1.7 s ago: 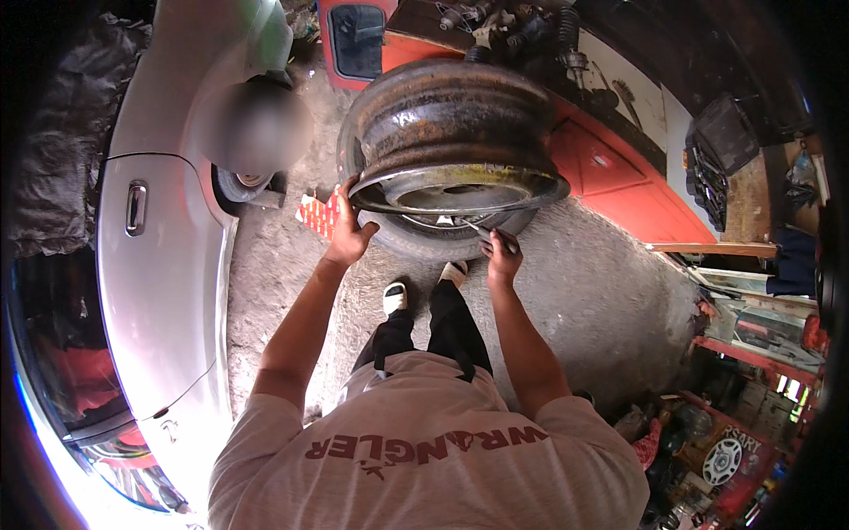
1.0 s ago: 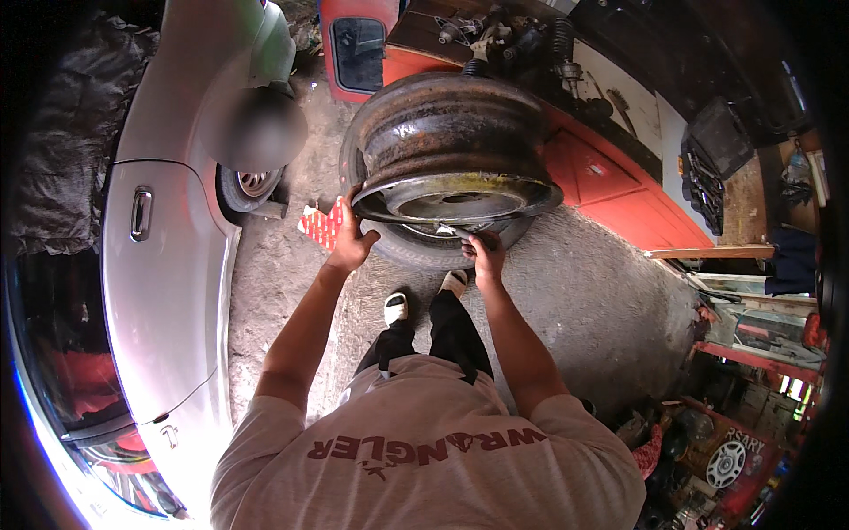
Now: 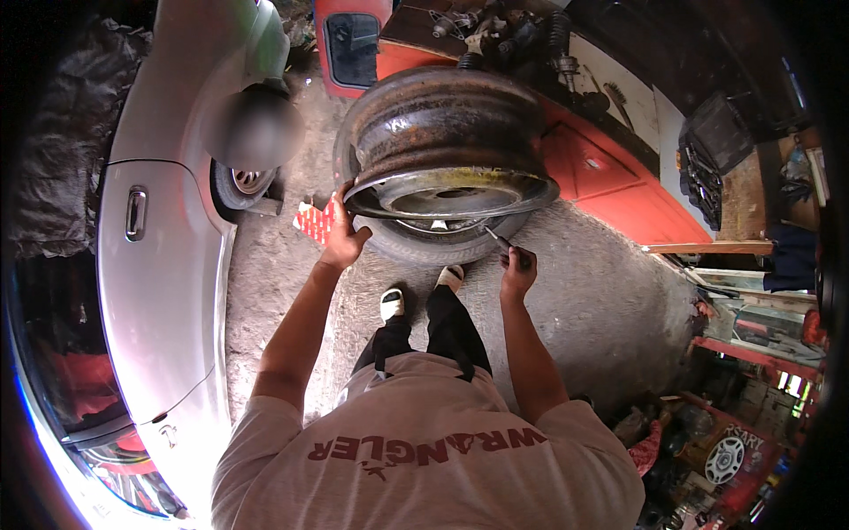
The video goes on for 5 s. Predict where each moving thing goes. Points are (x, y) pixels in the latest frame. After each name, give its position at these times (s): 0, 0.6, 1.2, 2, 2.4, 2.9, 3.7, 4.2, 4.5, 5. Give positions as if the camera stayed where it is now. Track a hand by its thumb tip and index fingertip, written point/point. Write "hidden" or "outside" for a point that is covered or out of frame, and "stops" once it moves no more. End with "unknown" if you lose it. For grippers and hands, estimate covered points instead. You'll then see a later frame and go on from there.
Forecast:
wire brush with dark handle: (507, 246) (489, 234) (494, 235) (473, 234) (488, 240) (464, 231) (426, 242) (445, 241) (480, 241) (476, 241)
right hand: (508, 245)/(514, 246) (487, 234)/(494, 234) (494, 233)/(497, 227) (474, 230)/(474, 226) (482, 240)/(484, 232) (475, 233)/(472, 232) (423, 247)/(426, 234) (441, 244)/(446, 234) (476, 249)/(479, 241) (477, 251)/(481, 243)

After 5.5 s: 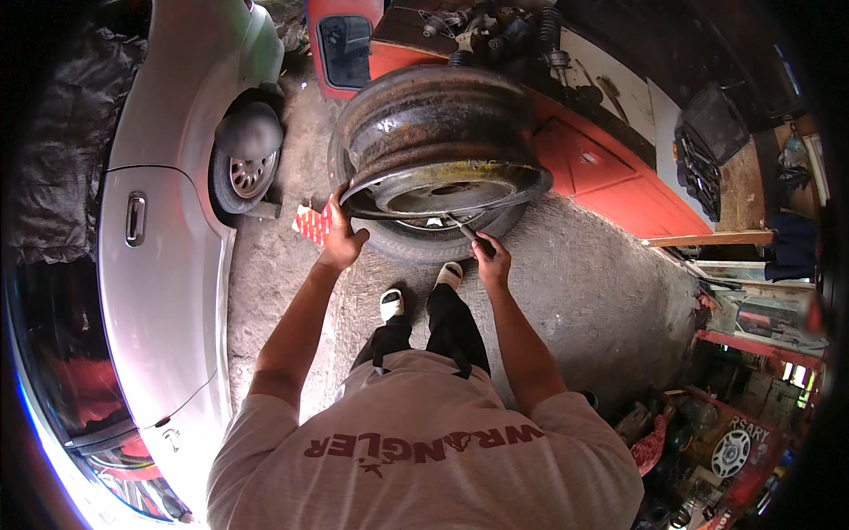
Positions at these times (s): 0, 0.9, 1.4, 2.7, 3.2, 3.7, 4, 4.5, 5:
wire brush with dark handle: (472, 236) (463, 233) (464, 234) (527, 212) (518, 193) (493, 192) (547, 190) (545, 199) (528, 206)
left hand: (362, 234)/(344, 184) (365, 235)/(347, 182) (364, 235)/(345, 185) (381, 179)/(388, 148) (395, 168)/(405, 141) (397, 166)/(407, 141) (399, 167)/(408, 141) (399, 169)/(408, 142) (397, 170)/(399, 134)
right hand: (476, 240)/(479, 233) (464, 234)/(465, 230) (469, 234)/(469, 233) (542, 222)/(543, 215) (537, 205)/(537, 200) (518, 199)/(520, 192) (558, 205)/(560, 196) (556, 215)/(557, 205) (530, 229)/(541, 217)

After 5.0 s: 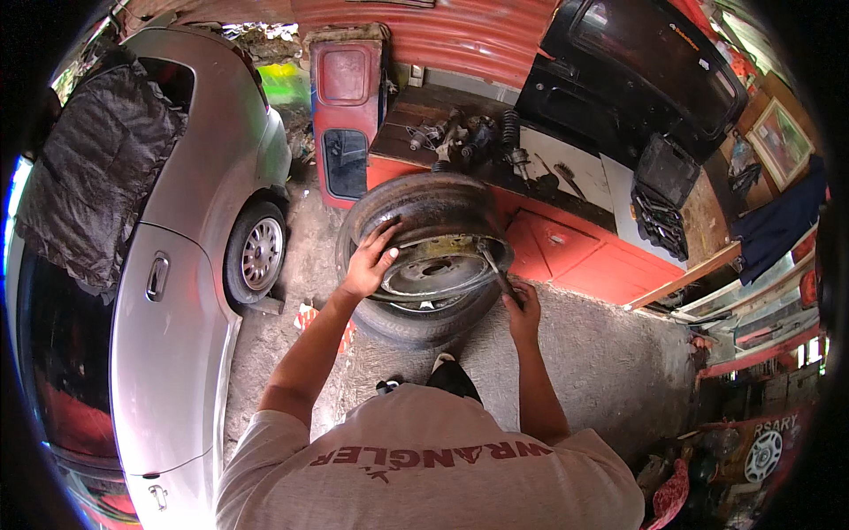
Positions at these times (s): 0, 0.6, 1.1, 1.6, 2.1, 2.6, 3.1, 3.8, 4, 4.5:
wire brush with dark handle: (501, 278) (532, 246) (500, 200) (481, 199) (492, 200) (514, 204) (502, 203) (492, 206) (484, 202) (491, 208)
left hand: (396, 251)/(397, 225) (386, 249)/(369, 210) (396, 231)/(363, 195) (383, 241)/(354, 196) (374, 246)/(350, 199) (380, 247)/(358, 198) stops
right hand: (505, 296)/(513, 286) (558, 251)/(554, 250) (509, 202)/(504, 196) (496, 202)/(491, 197) (506, 202)/(499, 197) (527, 205)/(520, 201) (518, 205)/(511, 200) (508, 208)/(501, 202) (500, 202)/(492, 198) (505, 212)/(499, 205)

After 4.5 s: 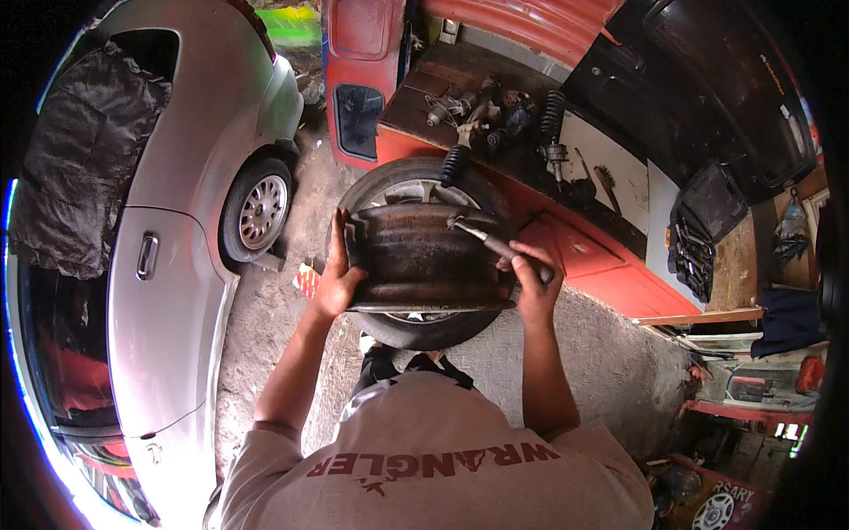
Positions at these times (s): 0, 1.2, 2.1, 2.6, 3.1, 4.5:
wire brush with dark handle: (500, 248) (471, 236) (499, 237) (490, 236) (494, 234) (463, 272)
right hand: (516, 258)/(512, 246) (486, 239)/(479, 228) (519, 243)/(509, 232) (508, 239)/(498, 229) (513, 238)/(503, 228) (482, 278)/(473, 265)

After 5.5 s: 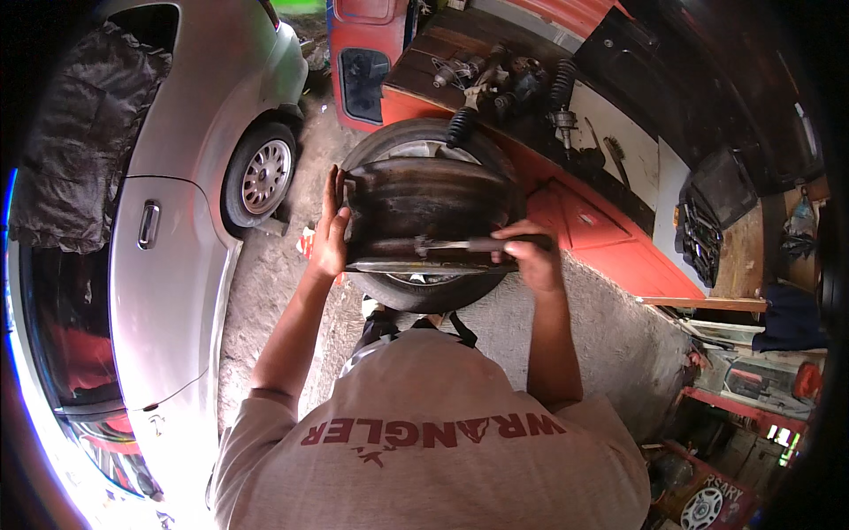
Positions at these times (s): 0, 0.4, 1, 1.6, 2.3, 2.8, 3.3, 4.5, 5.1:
rusty steel wheel rim: (428, 216) (430, 215) (426, 217) (421, 217) (423, 223) (439, 230) (430, 219) (425, 212) (433, 211)
wire brush with dark handle: (483, 244) (479, 230) (484, 197) (533, 182) (540, 187) (560, 222) (545, 220) (528, 212) (518, 209)
left hand: (348, 209)/(333, 168) (345, 206)/(332, 168) (341, 202)/(331, 166) (322, 208)/(316, 183) (309, 221)/(320, 202) (306, 199)/(314, 178) (328, 193)/(328, 163) (340, 182)/(356, 158) (345, 180)/(354, 155)
right hand: (517, 248)/(503, 237) (505, 231)/(494, 220) (503, 209)/(496, 192) (524, 200)/(524, 192) (521, 195)/(519, 189) (542, 224)/(541, 214) (530, 223)/(527, 214) (549, 224)/(556, 211) (530, 215)/(534, 210)

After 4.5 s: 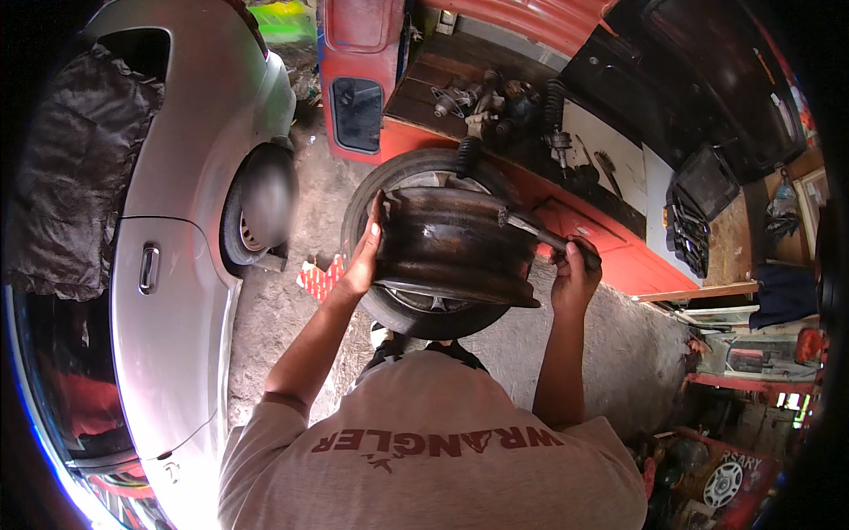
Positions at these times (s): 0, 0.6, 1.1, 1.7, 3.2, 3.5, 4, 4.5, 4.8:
wire brush with dark handle: (549, 238) (540, 237) (502, 217) (530, 228) (532, 223) (517, 231) (504, 228) (551, 238) (523, 248)
left hand: (373, 223)/(379, 196) (377, 221)/(376, 193) (364, 223)/(368, 196) (356, 222)/(365, 195) unknown
right hand: (569, 248)/(573, 235) (552, 242)/(554, 237) (511, 222)/(515, 217) (538, 230)/(542, 223) (544, 221)/(542, 220) (533, 234)/(533, 233) (524, 227)/(524, 226) (565, 237)/(564, 235) (536, 243)/(535, 242)

